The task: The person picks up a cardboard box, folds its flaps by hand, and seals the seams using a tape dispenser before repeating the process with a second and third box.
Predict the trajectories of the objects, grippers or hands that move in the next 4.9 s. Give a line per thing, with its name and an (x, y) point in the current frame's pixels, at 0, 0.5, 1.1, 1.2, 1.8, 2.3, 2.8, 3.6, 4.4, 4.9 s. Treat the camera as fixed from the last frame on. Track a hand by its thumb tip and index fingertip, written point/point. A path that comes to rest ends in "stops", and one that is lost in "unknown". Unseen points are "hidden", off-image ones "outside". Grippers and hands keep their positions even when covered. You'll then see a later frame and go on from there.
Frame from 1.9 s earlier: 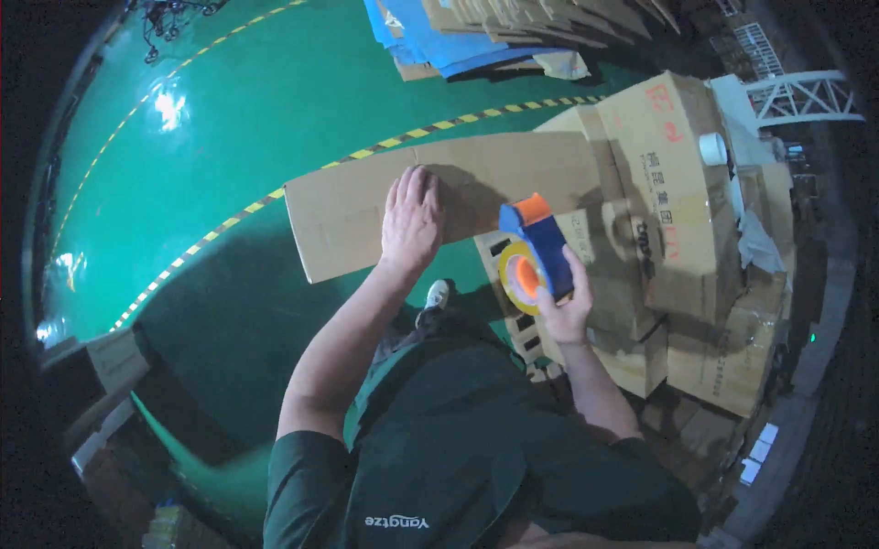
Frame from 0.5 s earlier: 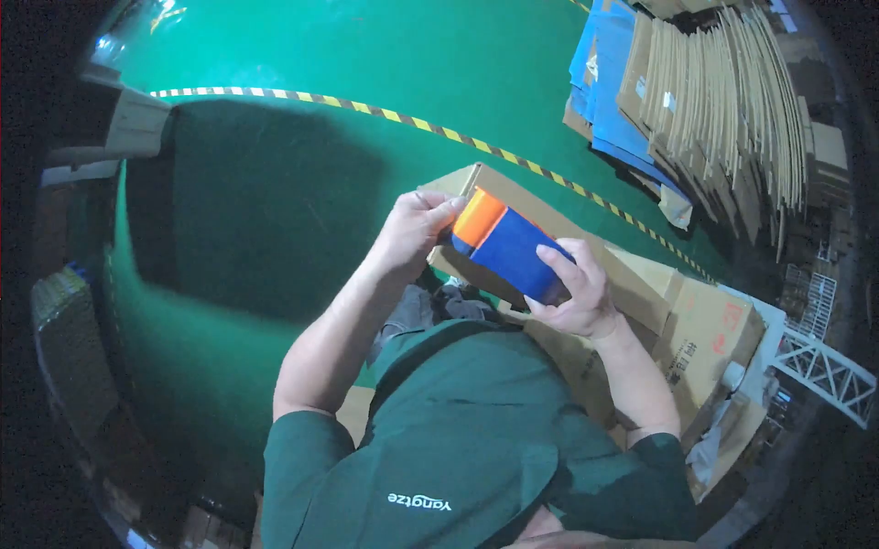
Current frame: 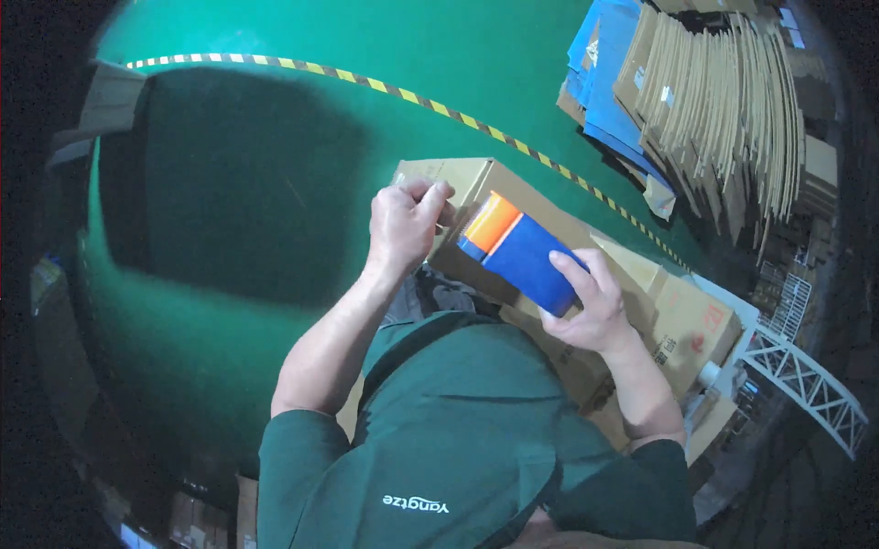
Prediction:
blue and orange tape dispenser: (522, 254) (517, 244) (508, 235) (506, 234) (512, 244) (512, 244) (513, 245) stops
left hand: (441, 194)/(452, 217) (439, 200)/(443, 226) (438, 193)/(451, 205) (439, 191)/(452, 206) (431, 195)/(451, 213) (431, 194)/(448, 212) (433, 202)/(451, 205) (421, 186)/(426, 182) (444, 197)/(438, 187) (437, 189)/(438, 198)
right hand: (548, 303)/(556, 257) (549, 290)/(526, 235) (537, 285)/(517, 227) (532, 285)/(515, 228) (535, 301)/(523, 240) (535, 299)/(524, 240) (542, 299)/(526, 242) (544, 305)/(533, 248) stops

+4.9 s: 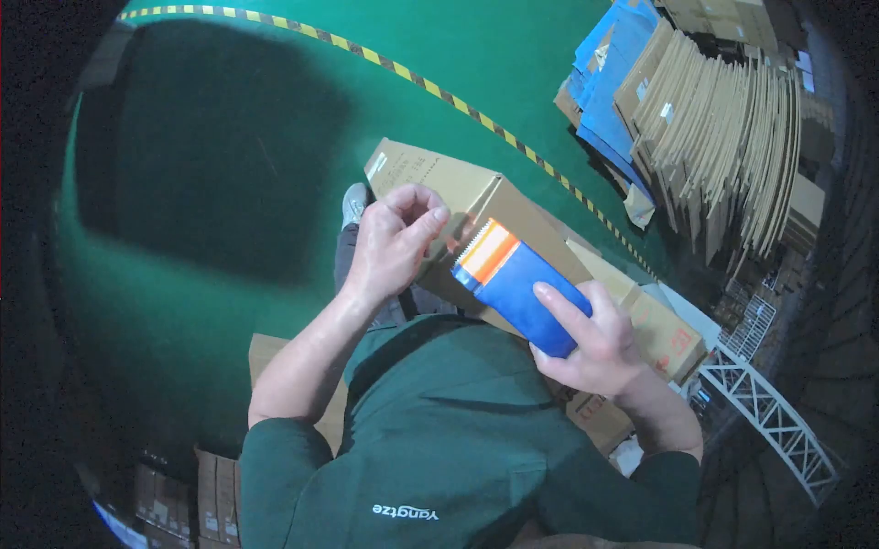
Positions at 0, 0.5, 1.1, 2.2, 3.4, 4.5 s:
blue and orange tape dispenser: (518, 284) (508, 271) (505, 272) (511, 269) stops
left hand: (442, 206)/(442, 216) (438, 206)/(440, 218) (432, 200)/(433, 208) (452, 217)/(446, 218) (413, 215)/(430, 206) (463, 212)/(461, 197)
right hand: (540, 344)/(539, 292) (527, 328)/(521, 275) (524, 331)/(522, 277) (530, 326)/(522, 272) (523, 330)/(523, 270) (523, 329)/(526, 269)

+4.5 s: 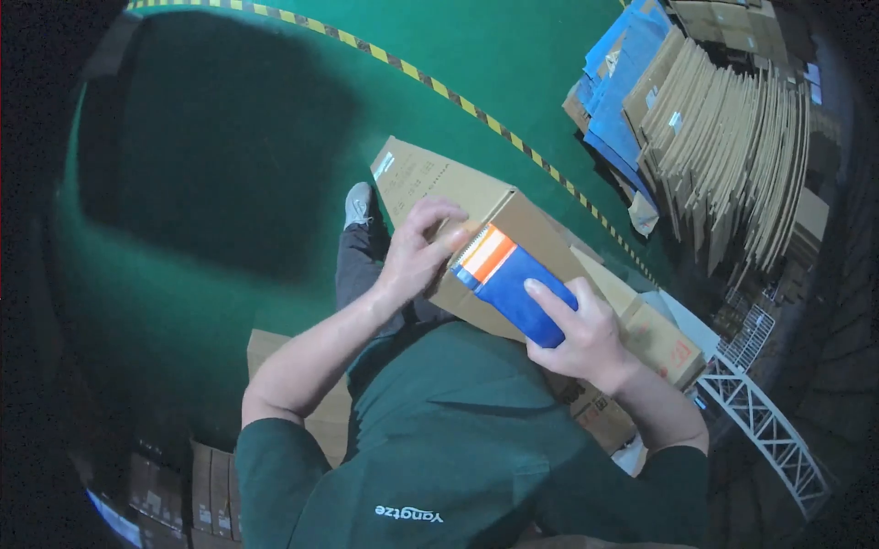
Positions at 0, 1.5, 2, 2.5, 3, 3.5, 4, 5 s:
long brown cardboard box: (533, 240) (535, 239) (538, 238) (539, 236) (539, 238) (556, 292) (554, 300) (572, 312)
blue and orange tape dispenser: (514, 281) (517, 278) (521, 277) (520, 277) (521, 278) (578, 320) (581, 327) (584, 332)
left hand: (467, 229)/(466, 212) (474, 284)/(476, 230) (477, 280)/(468, 241) (472, 273)/(460, 222) (478, 274)/(480, 213) (480, 269)/(471, 206) (478, 269)/(464, 207) (537, 221)/(550, 173)
right hand: (522, 347)/(528, 289) (527, 344)/(533, 286) (531, 337)/(534, 282) (530, 339)/(536, 281) (530, 338)/(538, 282) (577, 367)/(591, 323) (583, 363)/(593, 326) (580, 364)/(584, 325)

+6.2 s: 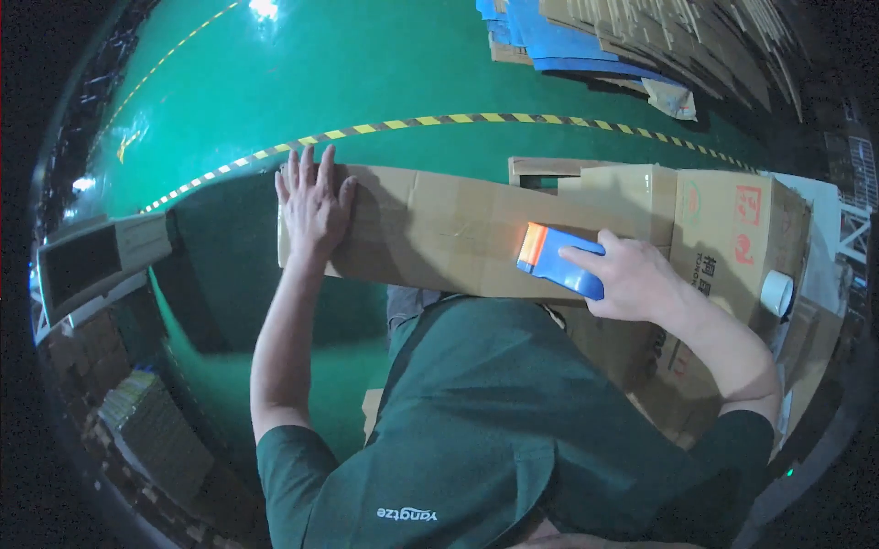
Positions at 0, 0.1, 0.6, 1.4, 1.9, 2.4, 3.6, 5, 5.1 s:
long brown cardboard box: (453, 233) (451, 233) (445, 237) (408, 227) (407, 227) (409, 225) (463, 237) stops
blue and orange tape dispenser: (562, 259) (560, 260) (555, 263) (503, 260) (620, 304) (610, 291) (615, 288) (618, 290) (603, 280)
left hand: (363, 177)/(341, 145) (402, 190)/(406, 151) (338, 177)/(303, 158) (423, 187)/(408, 147) (421, 183)/(409, 145) (424, 185)/(410, 147) (564, 281)/(573, 235) (566, 280)/(569, 270) (564, 282)/(567, 276)
right hand: (588, 300)/(570, 255) (586, 302)/(569, 254) (579, 302)/(561, 256) (534, 307)/(516, 256) (633, 344)/(628, 298) (622, 323)/(612, 283) (620, 318)/(617, 281) (623, 315)/(623, 285) (614, 305)/(607, 279)

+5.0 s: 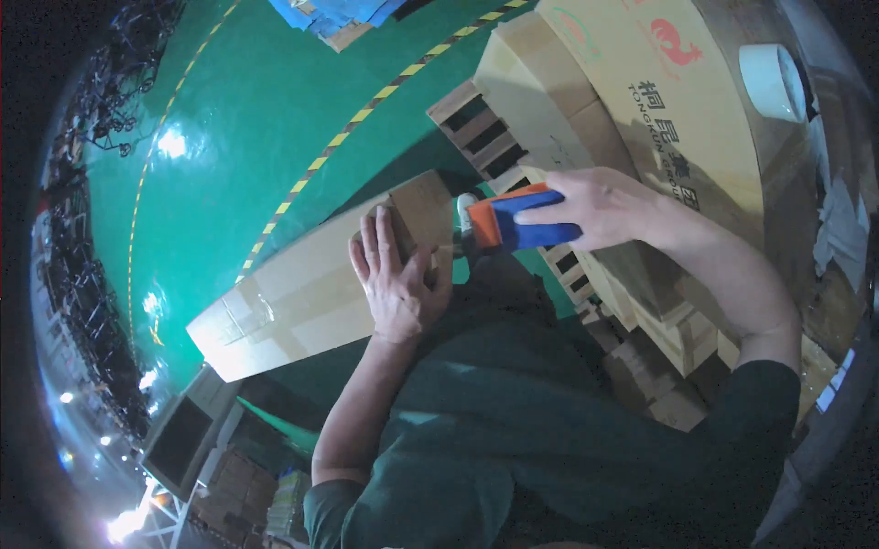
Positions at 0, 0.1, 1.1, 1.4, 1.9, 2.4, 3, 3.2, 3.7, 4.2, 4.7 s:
long brown cardboard box: (323, 285) (324, 282) (313, 292) (304, 295) (340, 264) (293, 302) (321, 287) stops
blue and orange tape dispenser: (522, 220) (496, 219) (420, 152) (450, 150) (340, 153) (338, 182) (376, 261) (383, 258) (374, 286) (391, 303) (378, 293)
left hand: (438, 258)/(432, 246) (434, 263)/(433, 255) (416, 258)/(384, 220) (320, 279)/(287, 253) (207, 350)/(201, 350) (291, 289)/(287, 254) (338, 192)/(341, 218) (358, 189)/(359, 204) (330, 145)/(324, 159) (357, 163)/(377, 152) (362, 161)/(366, 131)
right hand: (556, 241)/(519, 214) (536, 236)/(496, 217) (415, 182)/(414, 168) (440, 179)/(435, 161) (344, 199)/(341, 187) (358, 231)/(338, 212) (406, 329)/(397, 274) (421, 306)/(395, 258) (407, 333)/(387, 284) (409, 357)/(405, 301) (398, 353)/(389, 288)

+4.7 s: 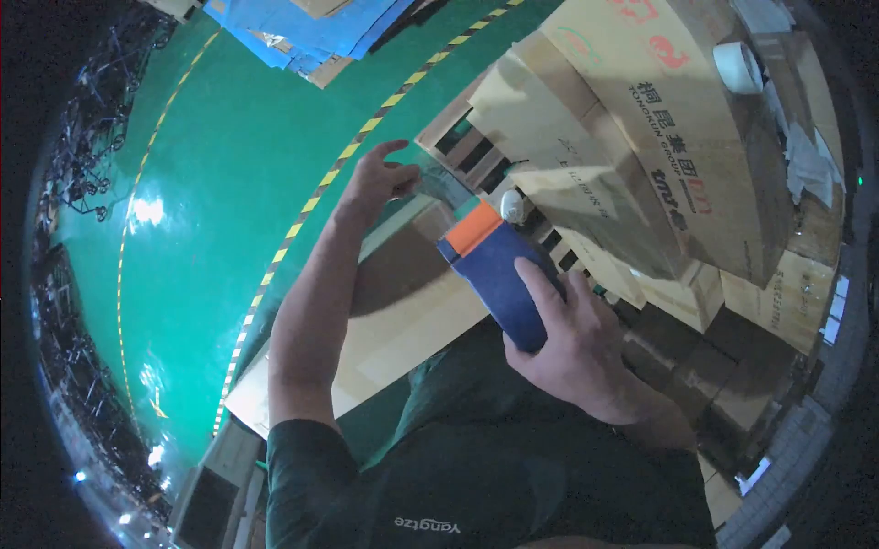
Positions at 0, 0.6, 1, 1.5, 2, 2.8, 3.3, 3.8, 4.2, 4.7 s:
long brown cardboard box: (371, 309) (377, 320) (354, 332) (353, 326) (359, 337) (371, 328) (369, 324) (379, 324) stops
blue and orange tape dispenser: (500, 274) (509, 289) (496, 275) (507, 297) (545, 346) (524, 307) (523, 305) (533, 321) (530, 311) (511, 286)
left hand: (414, 171)/(407, 145) (419, 218)/(418, 192) (466, 305)/(455, 263) (454, 323)/(447, 263) (453, 319)/(448, 262) (445, 315)/(448, 264) (446, 315)/(448, 263) (449, 317)/(454, 266) stops
right hand: (521, 334)/(523, 261) (523, 344)/(529, 277) (510, 326)/(518, 263) (520, 344)/(531, 289) (546, 383)/(570, 347) (522, 342)/(537, 306) (532, 342)/(539, 302) (536, 353)/(551, 321) (535, 343)/(546, 308) (516, 306)/(520, 286)

